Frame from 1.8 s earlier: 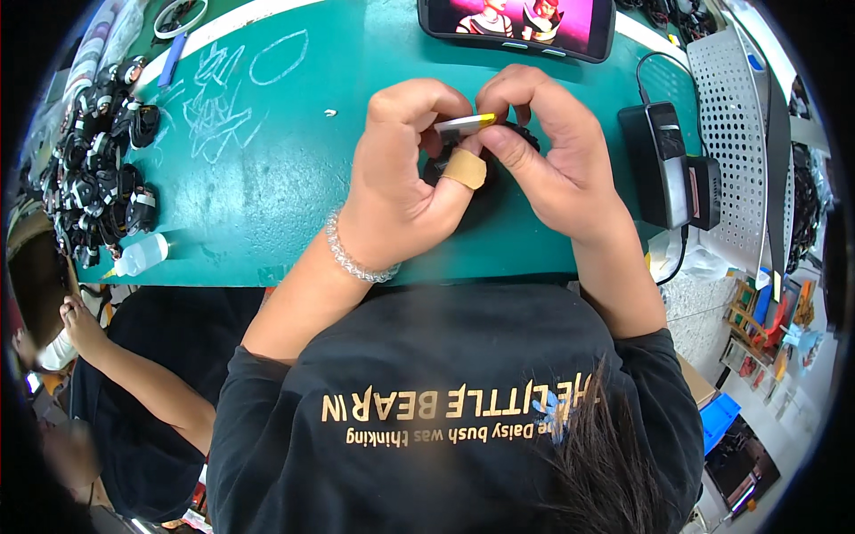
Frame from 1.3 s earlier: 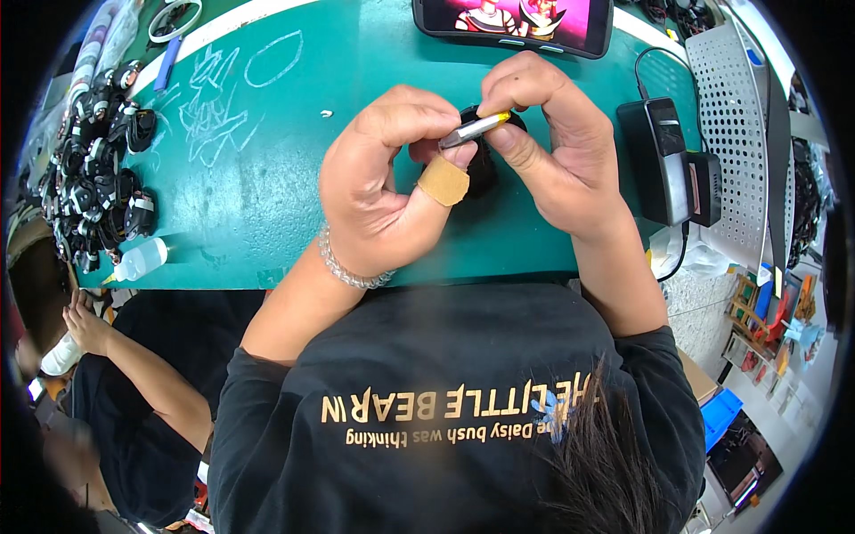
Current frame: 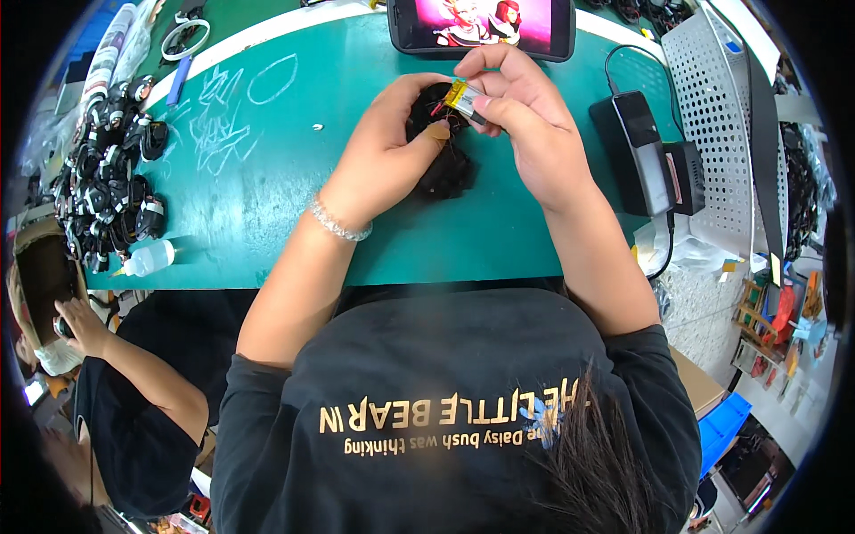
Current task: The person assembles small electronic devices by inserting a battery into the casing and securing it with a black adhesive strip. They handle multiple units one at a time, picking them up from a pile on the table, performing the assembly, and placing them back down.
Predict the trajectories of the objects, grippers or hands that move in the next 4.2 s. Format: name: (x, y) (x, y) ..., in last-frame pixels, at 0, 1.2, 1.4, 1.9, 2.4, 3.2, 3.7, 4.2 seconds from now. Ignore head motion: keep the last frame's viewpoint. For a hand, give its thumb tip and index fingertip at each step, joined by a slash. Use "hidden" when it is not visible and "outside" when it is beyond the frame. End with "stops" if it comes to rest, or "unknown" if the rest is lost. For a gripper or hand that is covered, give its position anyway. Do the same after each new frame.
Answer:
small silver battery with yellow tape: (468, 103) (502, 78) (498, 79) (486, 85) (526, 80) (482, 105) (498, 79) (473, 96)
black plastic device casing with circuit board: (440, 131) (423, 95) (424, 93) (416, 90) (435, 94) (450, 133) (432, 109) (424, 100)
left hand: (446, 127)/(447, 89) (412, 86)/(413, 56) (418, 92)/(419, 60) (414, 89)/(402, 63) (421, 89)/(438, 70) (441, 116)/(457, 101) (403, 85)/(436, 77) (397, 86)/(417, 70)
right hand: (480, 97)/(461, 71) (490, 90)/(496, 71) (485, 91)/(491, 81) (474, 97)/(492, 100) (518, 84)/(524, 59) (486, 108)/(480, 91) (504, 90)/(502, 69) (469, 104)/(477, 102)

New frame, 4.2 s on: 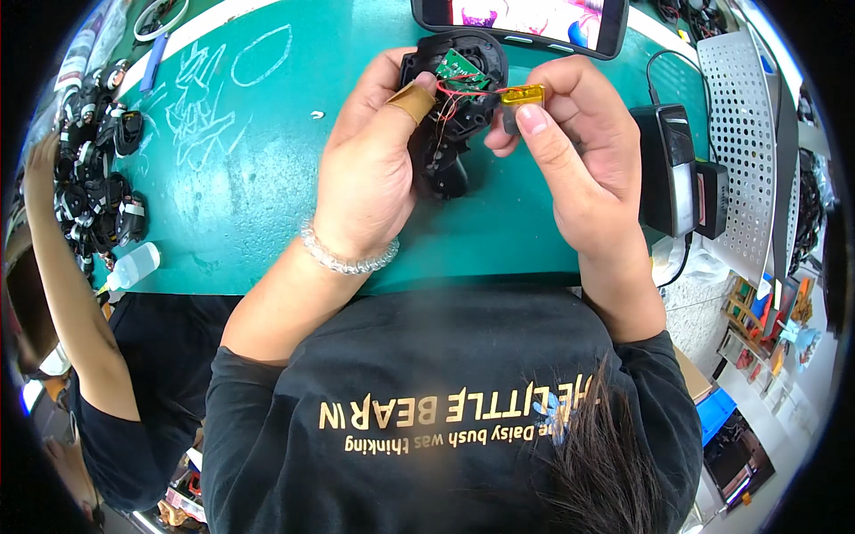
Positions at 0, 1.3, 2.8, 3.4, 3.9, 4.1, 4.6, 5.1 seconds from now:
small silver battery with yellow tape: (522, 100) (519, 120) (518, 117) (509, 115) (506, 116) (510, 115) (512, 115) (515, 122)
black plastic device casing with circuit board: (454, 93) (476, 139) (499, 139) (497, 135) (496, 140) (500, 142) (500, 144) (504, 149)
left hand: (422, 74)/(447, 54) (483, 140)/(494, 77) (495, 145)/(501, 74) (485, 143)/(495, 82) (489, 138)/(495, 86) (492, 142)/(500, 94) (490, 142)/(499, 94) (498, 145)/(506, 98)
right hand: (517, 111)/(525, 108) (517, 128)/(522, 106) (533, 123)/(533, 103) (532, 124)/(527, 105) (533, 126)/(530, 108) (537, 130)/(538, 116) (537, 132)/(535, 114) (538, 137)/(544, 120)

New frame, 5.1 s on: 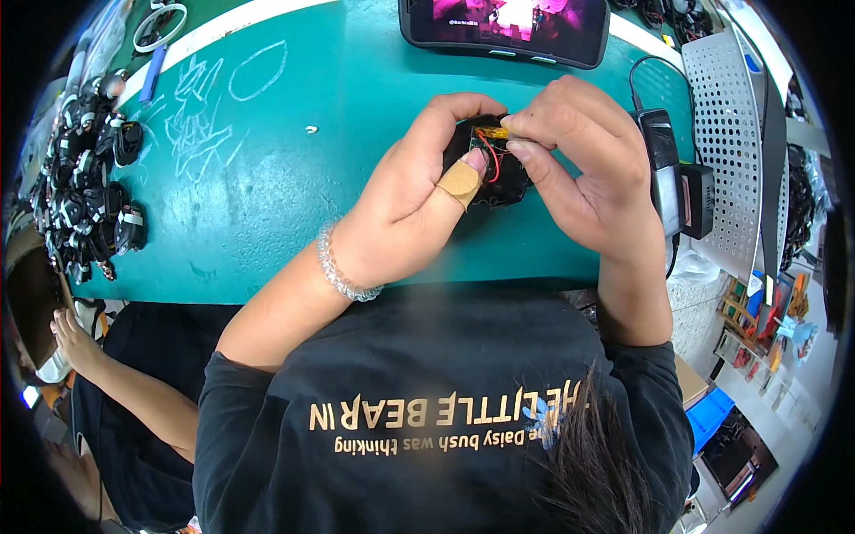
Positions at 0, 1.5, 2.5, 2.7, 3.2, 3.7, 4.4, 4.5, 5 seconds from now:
small silver battery with yellow tape: (498, 133) (493, 109) (494, 121) (495, 123) (494, 127) (484, 127) (469, 127) (470, 133) (478, 170)
left hand: (483, 156)/(491, 111) (467, 129)/(479, 93) (483, 136)/(489, 106) (483, 143)/(489, 108) (476, 145)/(494, 110) (461, 146)/(486, 106) (464, 136)/(484, 115) (478, 133)/(485, 121) (470, 176)/(476, 128)
right hand: (522, 148)/(526, 131) (502, 170)/(508, 101) (518, 135)/(525, 119) (515, 139)/(520, 121) (527, 135)/(526, 123) (511, 142)/(488, 116) (494, 144)/(484, 128) (491, 145)/(483, 130) (482, 187)/(514, 147)

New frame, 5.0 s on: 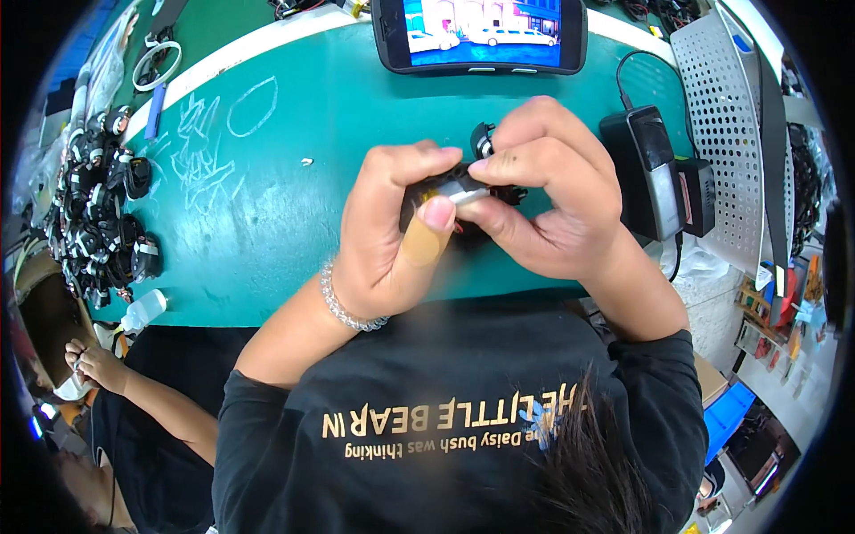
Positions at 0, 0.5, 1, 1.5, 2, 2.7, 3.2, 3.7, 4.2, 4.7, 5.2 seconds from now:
small silver battery with yellow tape: (454, 196) (446, 228) (446, 218) (476, 169) (447, 158) (431, 145) (428, 140) (421, 136) (444, 136) (450, 139) (422, 132)
black plastic device casing with circuit board: (465, 195) (491, 214) (495, 209) (495, 173) (471, 198) (492, 204) stops
left hand: (446, 203)/(449, 155) (439, 273)/(453, 186) (437, 245)/(444, 171) (459, 183)/(466, 160) (440, 166)/(443, 155) (425, 152)/(426, 145) (420, 145)/(422, 135) (416, 142)/(418, 130) (437, 145)/(435, 138) (439, 146)/(440, 135) (415, 138)/(415, 126)
right hand: (462, 211)/(485, 171) (466, 263)/(478, 185) (472, 238)/(478, 178) (491, 186)/(495, 168) (497, 201)/(507, 154) (768, 277)/(778, 267) (765, 279)/(777, 268) (768, 280)/(774, 272) (770, 281)/(776, 275) (774, 280)/(777, 271) (781, 281)/(778, 274)

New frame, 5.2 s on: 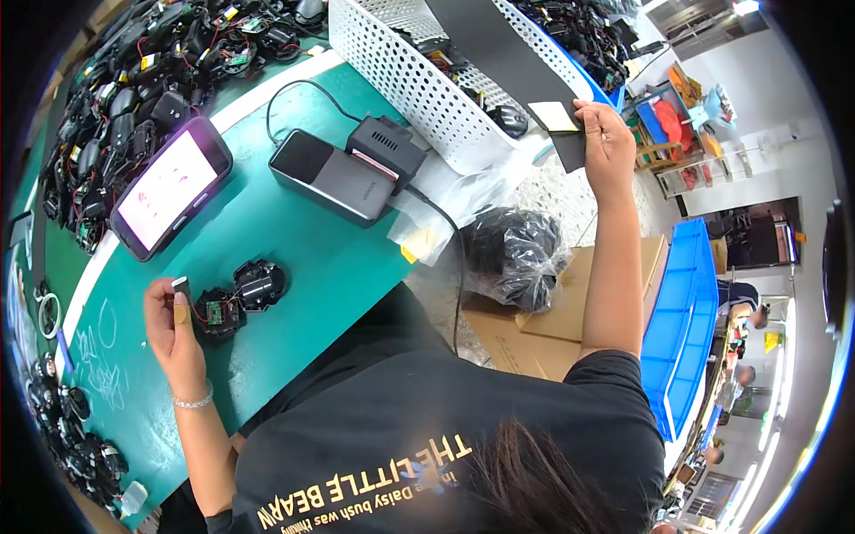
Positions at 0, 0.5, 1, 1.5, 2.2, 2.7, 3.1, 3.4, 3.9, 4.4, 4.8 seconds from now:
short black adhesive strip: hidden hidden hidden hidden (161, 277) (175, 281) (178, 288) (175, 288) (177, 290) (183, 288) (185, 288)
left hand: (178, 294)/(176, 286) (175, 295)/(174, 287) (173, 297)/(171, 287) (176, 293)/(175, 289) (175, 293)/(174, 288) (175, 300)/(166, 287) (181, 304)/(165, 275) (195, 309)/(172, 282) stops
right hand: (585, 112)/(580, 111) (582, 116)/(580, 111) (594, 106)/(586, 100) (617, 97)/(611, 92) (174, 273)/(165, 261) (178, 282)/(168, 258) (176, 287)/(177, 268) (173, 287)/(175, 271) (176, 291)/(174, 274) (180, 288)/(180, 270) (182, 291)/(182, 270)

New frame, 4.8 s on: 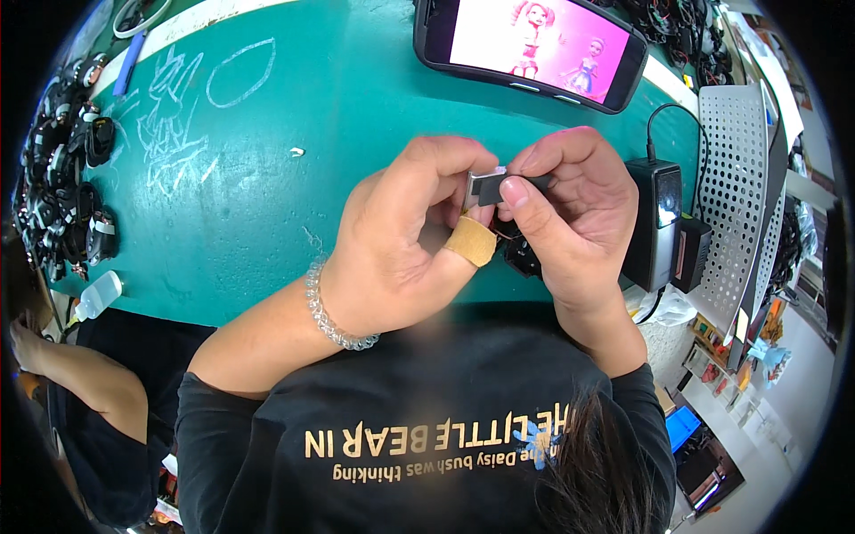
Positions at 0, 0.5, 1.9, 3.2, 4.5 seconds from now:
small silver battery with yellow tape: (484, 188) (492, 192) (481, 218) (488, 244) hidden
short black adhesive strip: (509, 188) (516, 192) (515, 214) (499, 242) hidden
left hand: (478, 218)/(483, 159) (477, 213)/(501, 172) (479, 231)/(499, 210) (485, 250)/(516, 219) (437, 172)/(452, 142)
right hand: (503, 187)/(526, 165) (486, 201)/(513, 169) (520, 214)/(524, 202) (492, 273)/(539, 228) (459, 204)/(463, 196)

